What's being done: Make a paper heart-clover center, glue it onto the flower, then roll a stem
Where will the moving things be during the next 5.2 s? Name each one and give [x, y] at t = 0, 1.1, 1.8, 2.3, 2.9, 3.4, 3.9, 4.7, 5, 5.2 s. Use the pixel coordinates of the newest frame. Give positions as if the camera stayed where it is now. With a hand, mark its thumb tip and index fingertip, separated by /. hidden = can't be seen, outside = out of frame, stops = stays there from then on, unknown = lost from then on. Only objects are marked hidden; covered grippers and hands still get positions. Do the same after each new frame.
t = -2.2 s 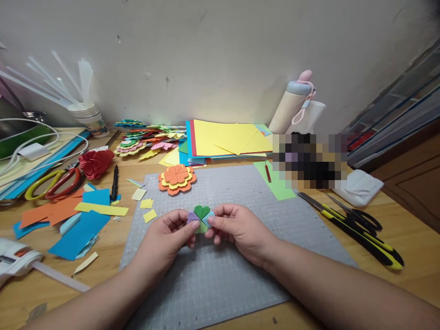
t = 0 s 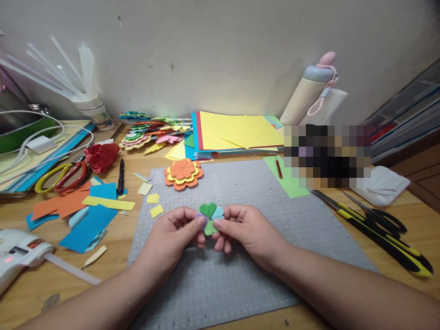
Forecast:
left hand: [210, 218]/[203, 225] [213, 224]/[201, 225] [212, 225]/[200, 227] [213, 225]/[203, 217] [214, 225]/[204, 227] [214, 225]/[205, 230] [217, 231]/[209, 232] [214, 227]/[209, 231] [216, 226]/[210, 222] [208, 215]/[204, 211]
right hand: [210, 222]/[221, 230] [209, 221]/[220, 229] [213, 216]/[222, 229] [211, 221]/[219, 231] [210, 225]/[221, 233] [210, 225]/[221, 232] [209, 232]/[218, 233] [206, 232]/[214, 236] [207, 228]/[219, 237] [208, 230]/[219, 239]

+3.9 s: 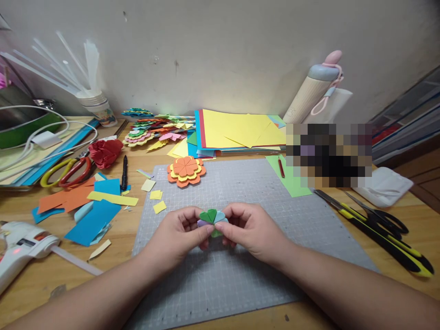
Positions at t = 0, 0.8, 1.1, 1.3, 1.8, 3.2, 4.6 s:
left hand: [220, 227]/[212, 228] [217, 223]/[212, 227] [219, 222]/[213, 218] [212, 212]/[207, 208] [211, 215]/[208, 222] [217, 223]/[207, 211] [208, 213]/[203, 215]

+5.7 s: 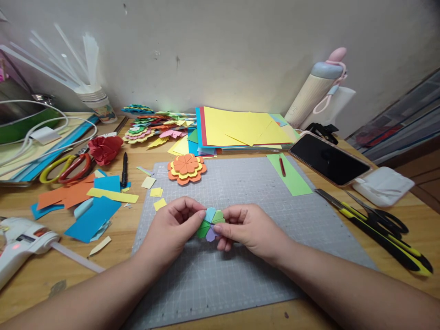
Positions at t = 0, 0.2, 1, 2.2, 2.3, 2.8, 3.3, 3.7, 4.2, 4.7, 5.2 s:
multicolored paper heart clover: [210, 224] [210, 223] [214, 220] [213, 228] [213, 230] [213, 228] [213, 228] [214, 230] [215, 235] [209, 225] [209, 225]
left hand: [209, 212]/[203, 214] [209, 212]/[203, 214] [220, 239]/[214, 205] [215, 218]/[208, 225] [215, 219]/[208, 226] [213, 216]/[205, 227] [213, 219]/[207, 228] [214, 220]/[208, 230] [218, 229]/[209, 231] [209, 218]/[202, 220] [206, 219]/[201, 221]
right hand: [210, 228]/[214, 233] [210, 228]/[211, 229] [214, 224]/[217, 229] [214, 222]/[223, 230] [214, 223]/[224, 231] [213, 220]/[223, 229] [214, 220]/[215, 228] [215, 222]/[216, 232] [214, 226]/[216, 231] [215, 223]/[222, 231] [213, 222]/[222, 231]

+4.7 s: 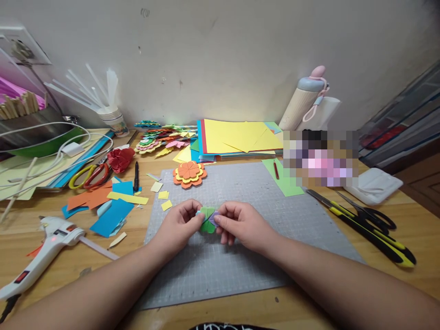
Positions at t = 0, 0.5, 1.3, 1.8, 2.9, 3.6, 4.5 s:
left hand: [208, 214]/[202, 216] [206, 214]/[201, 217] [206, 214]/[201, 217] [208, 213]/[202, 217] [208, 214]/[202, 219] [209, 214]/[204, 220] [212, 217]/[209, 222]

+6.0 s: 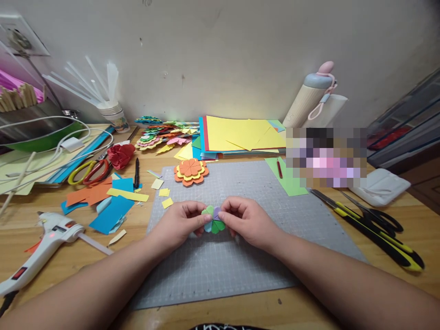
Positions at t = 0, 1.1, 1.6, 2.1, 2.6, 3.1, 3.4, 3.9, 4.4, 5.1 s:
left hand: [215, 217]/[211, 221] [213, 207]/[208, 217] [217, 214]/[208, 222] [215, 216]/[205, 224] [217, 214]/[209, 224] [212, 210]/[203, 230] [211, 212]/[201, 232] [211, 212]/[203, 235] [214, 210]/[202, 226] [214, 216]/[203, 226]
right hand: [217, 215]/[225, 221] [212, 218]/[223, 229] [213, 219]/[220, 226] [215, 221]/[226, 228] [212, 220]/[220, 227] [213, 218]/[221, 226] [212, 220]/[222, 227] [213, 221]/[222, 229] [212, 217]/[222, 225] [212, 222]/[221, 230]

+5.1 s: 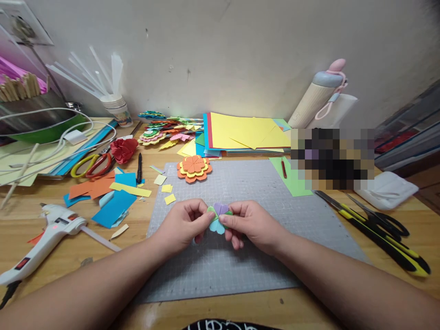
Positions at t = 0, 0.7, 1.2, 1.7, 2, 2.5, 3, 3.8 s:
left hand: [219, 213]/[206, 223] [222, 210]/[212, 219] [221, 211]/[212, 217] [221, 215]/[216, 210] [220, 214]/[221, 196] [223, 224]/[221, 197] [223, 227]/[221, 199] [224, 232]/[225, 202]
right hand: [216, 219]/[224, 227] [215, 213]/[220, 223] [218, 209]/[225, 219] [214, 218]/[219, 224] [217, 212]/[222, 220] [216, 215]/[223, 225] [218, 211]/[219, 220] [218, 217]/[223, 222]

